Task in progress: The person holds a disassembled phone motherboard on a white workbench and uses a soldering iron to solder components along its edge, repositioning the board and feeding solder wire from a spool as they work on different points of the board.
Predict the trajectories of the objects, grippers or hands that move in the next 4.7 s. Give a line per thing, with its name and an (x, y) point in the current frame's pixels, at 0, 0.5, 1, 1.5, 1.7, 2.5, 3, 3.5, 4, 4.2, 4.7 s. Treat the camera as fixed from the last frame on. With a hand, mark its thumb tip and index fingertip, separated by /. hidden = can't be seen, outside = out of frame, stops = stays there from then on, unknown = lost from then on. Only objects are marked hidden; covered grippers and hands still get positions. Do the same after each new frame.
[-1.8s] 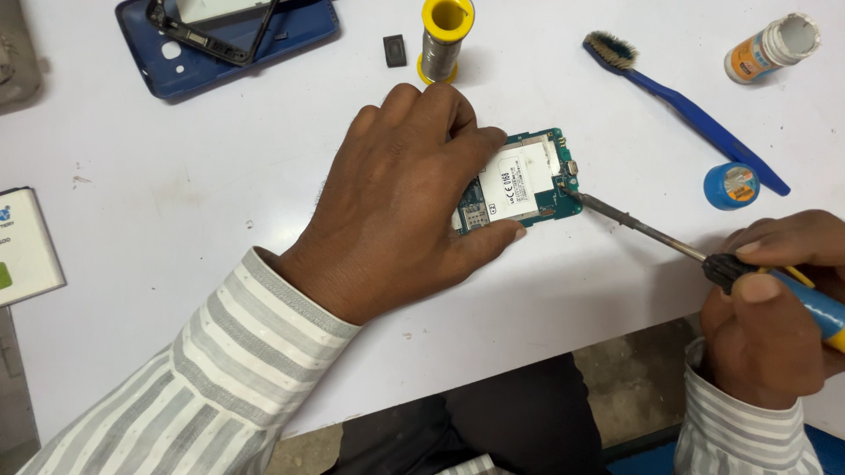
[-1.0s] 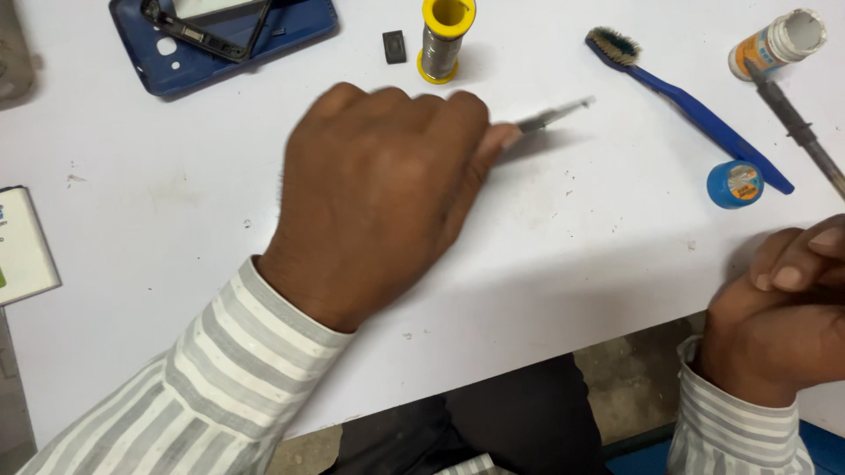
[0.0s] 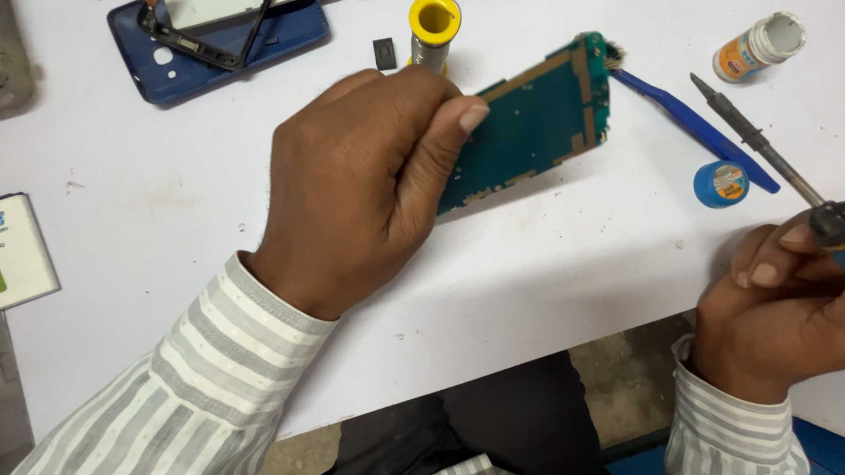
green phone motherboard: (508, 136) (498, 133) (469, 117) (490, 163) (486, 166) (488, 165) (464, 185) (455, 189) stops
blue and yellow soldering iron: (826, 222) (813, 219) (792, 212) (782, 208) (778, 206) (778, 203) (770, 254) (731, 274) (714, 265) stops
left hand: (475, 116)/(451, 130) (456, 101)/(443, 154) (466, 149)/(487, 99) (494, 224)/(509, 91) (488, 218)/(510, 96) (485, 219)/(505, 105) (490, 259)/(480, 107) (491, 235)/(482, 109) (490, 247)/(481, 116) stops
right hand: outside/(772, 267) (835, 258)/(760, 264) (819, 241)/(739, 257) (803, 234)/(734, 251) (801, 230)/(729, 248) (801, 228)/(731, 244) (811, 252)/(777, 239) (769, 258)/(752, 270) (706, 251)/(726, 256) (728, 250)/(726, 259) (742, 250)/(730, 265)

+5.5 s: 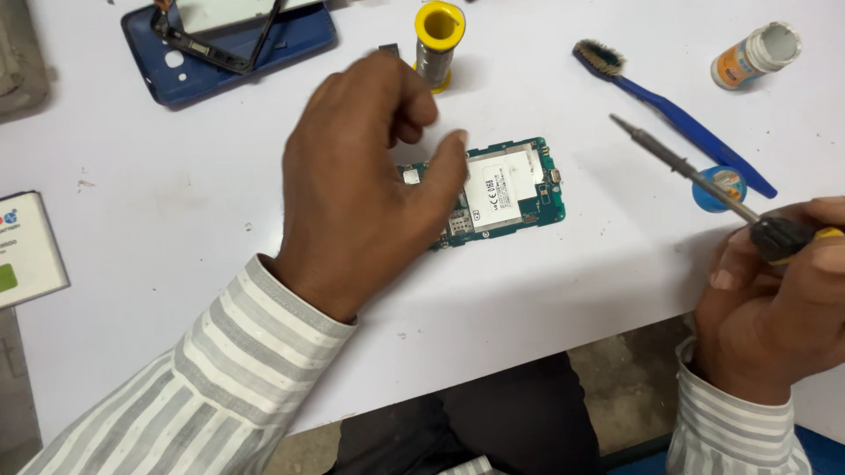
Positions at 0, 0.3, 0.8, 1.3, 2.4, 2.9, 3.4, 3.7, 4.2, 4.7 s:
blue and yellow soldering iron: (779, 237) (788, 245) (795, 200) (798, 210) (797, 220) stops
yellow solder wire spool: (437, 47) (437, 47) (463, 42) (480, 131) (553, 199) stops
left hand: (460, 138)/(420, 120) (454, 118)/(405, 38) (471, 45)/(479, 1) (472, 74)/(516, 87) (557, 216)/(565, 166) stops
right hand: (824, 252)/(774, 240) (841, 277)/(789, 238) (788, 235)/(795, 209) (835, 245)/(792, 218) outside/(771, 239) outside/(761, 239) stops

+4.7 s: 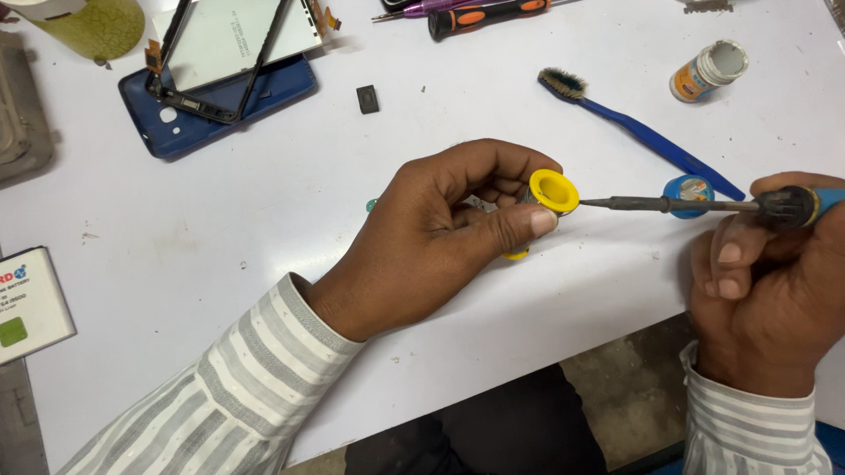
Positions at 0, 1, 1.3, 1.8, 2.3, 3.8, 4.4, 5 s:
blue and yellow soldering iron: (786, 207) (795, 204) (818, 180) (819, 221) (746, 327) hidden outside outside
yellow solder wire spool: (543, 207) (538, 192) (534, 181) (501, 145) (500, 139) (465, 147) (374, 117) (375, 130)
left hand: (546, 222)/(549, 173) (545, 208)/(550, 156) (540, 196)/(541, 150) (512, 158)/(508, 119) (516, 157)/(508, 112) (488, 168)/(473, 118) (402, 127)/(380, 85) (390, 158)/(367, 116)
right hand: outside/(757, 224) outside/(773, 220) outside/(804, 201) outside/(808, 224) (738, 348)/(767, 320) outside outside outside

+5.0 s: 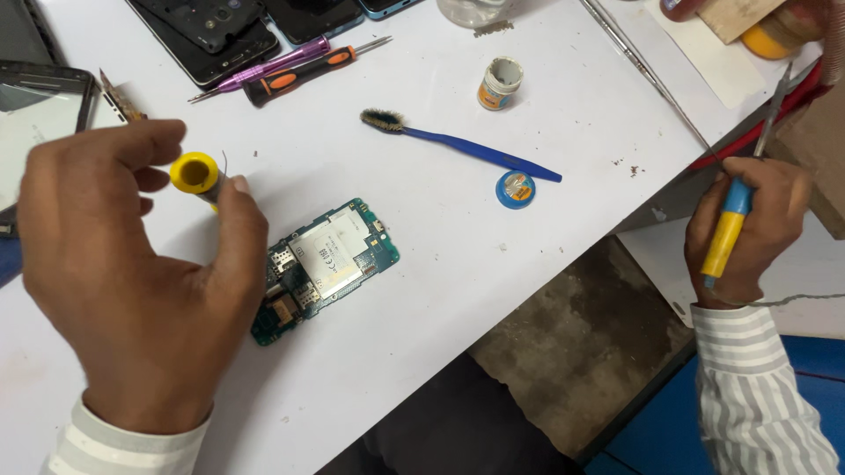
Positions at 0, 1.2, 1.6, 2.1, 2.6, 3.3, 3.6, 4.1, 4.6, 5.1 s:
blue and yellow soldering iron: (750, 165) (622, 314) (629, 336) (644, 334) (622, 318) (636, 348) (696, 333) (710, 329) (716, 334) (746, 357)
yellow solder wire spool: (205, 182) (224, 183) stops
thin hacksaw blade: (654, 82) (447, 265) (442, 270) (443, 274) (446, 276) (451, 277) stops
left hand: (218, 204)/(174, 174) (400, 311)/(405, 306) (397, 323)/(402, 310) (397, 325)/(403, 314) (399, 326)/(404, 313) (405, 328)/(410, 315) (410, 321)/(414, 311) (410, 322)/(414, 313) (408, 329)/(413, 313) (416, 326)/(419, 320)
right hand: (732, 186)/(734, 179) (620, 328)/(639, 292) (624, 345)/(637, 316) (643, 342)/(652, 312) (642, 316)/(634, 313) (631, 362)/(655, 330) (690, 334)/(701, 303) (708, 331)/(712, 306) (693, 335)/(706, 317) (702, 358)/(721, 331)

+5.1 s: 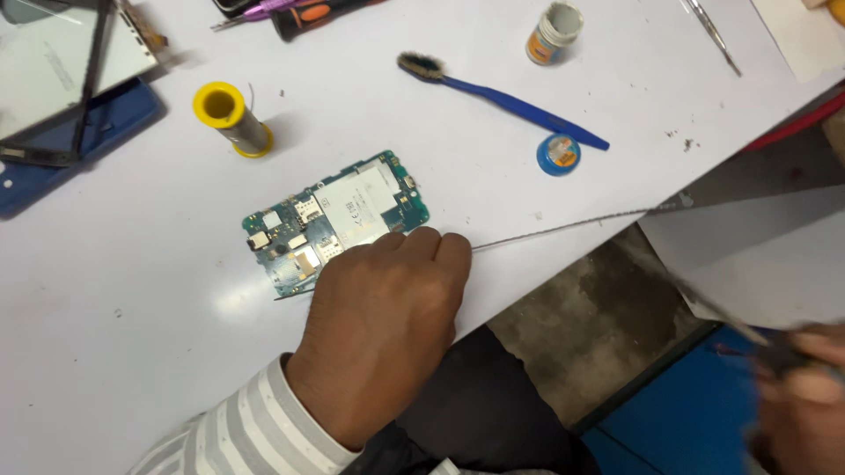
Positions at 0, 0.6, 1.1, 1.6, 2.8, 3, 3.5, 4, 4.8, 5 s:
blue and yellow soldering iron: (779, 354) (684, 389) (677, 382) (661, 370) (721, 304) (690, 288) (677, 271) (668, 263) (696, 272) (669, 306)
thin hacksaw blade: (478, 248) (493, 279) (501, 278) (499, 270) (486, 240) (488, 233) (490, 227) (496, 234) (496, 236) (489, 236)
left hand: (435, 296)/(438, 290) (461, 337)/(465, 330) (475, 336)/(477, 332) (473, 330)/(479, 328) (447, 303)/(454, 301) (440, 295)/(446, 292) (434, 290)/(442, 282) (446, 293)/(448, 287) stops
right hand: (730, 351)/(753, 325) (696, 413)/(717, 384) (698, 411)/(707, 381) (685, 399)/(692, 374) (774, 288)/(715, 296) (730, 260)/(681, 278) (711, 265)/(665, 269) (712, 240)/(656, 265) (729, 283)/(698, 274) (671, 320)/(699, 293)

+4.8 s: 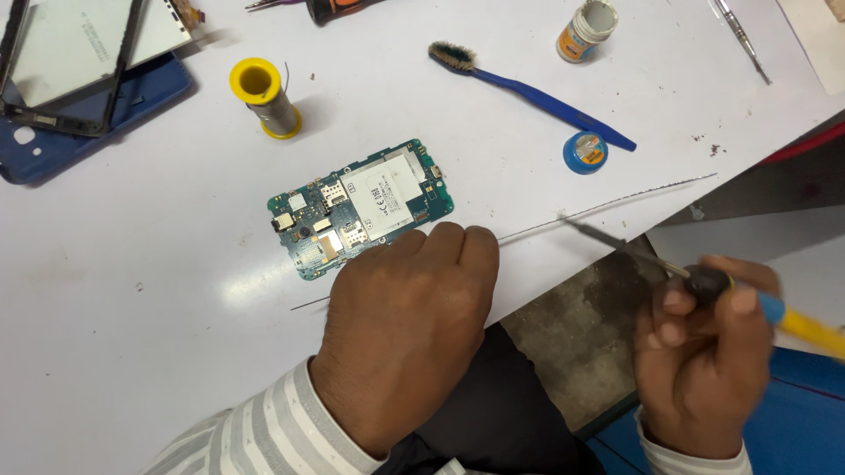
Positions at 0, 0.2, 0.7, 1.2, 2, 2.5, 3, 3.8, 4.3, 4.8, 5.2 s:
blue and yellow soldering iron: (708, 282) (679, 314) (712, 318) (706, 320) (814, 349) (770, 313) (676, 178) (660, 152) (617, 148) (617, 155) (618, 156)
yellow solder wire spool: (267, 99) (267, 99) (267, 99) (267, 99) (267, 99) (267, 99) (267, 99) (323, 118) (384, 181) (388, 187) (390, 189)
thin hacksaw blade: (506, 237) (498, 237) (494, 236) (485, 235) (566, 93) (610, 16) stops
left hand: (456, 287)/(456, 288) (453, 284)/(454, 285) (448, 284)/(448, 282) (439, 291)/(450, 283) unknown
right hand: (740, 294)/(710, 284) (681, 328)/(711, 302) (698, 316)/(732, 307) (690, 320)/(728, 302) (825, 375)/(823, 356) (808, 342)/(777, 315) (694, 216)/(668, 194) (696, 159)/(640, 175) (680, 120)/(615, 165) (679, 137)/(610, 175) (677, 138)/(609, 175)

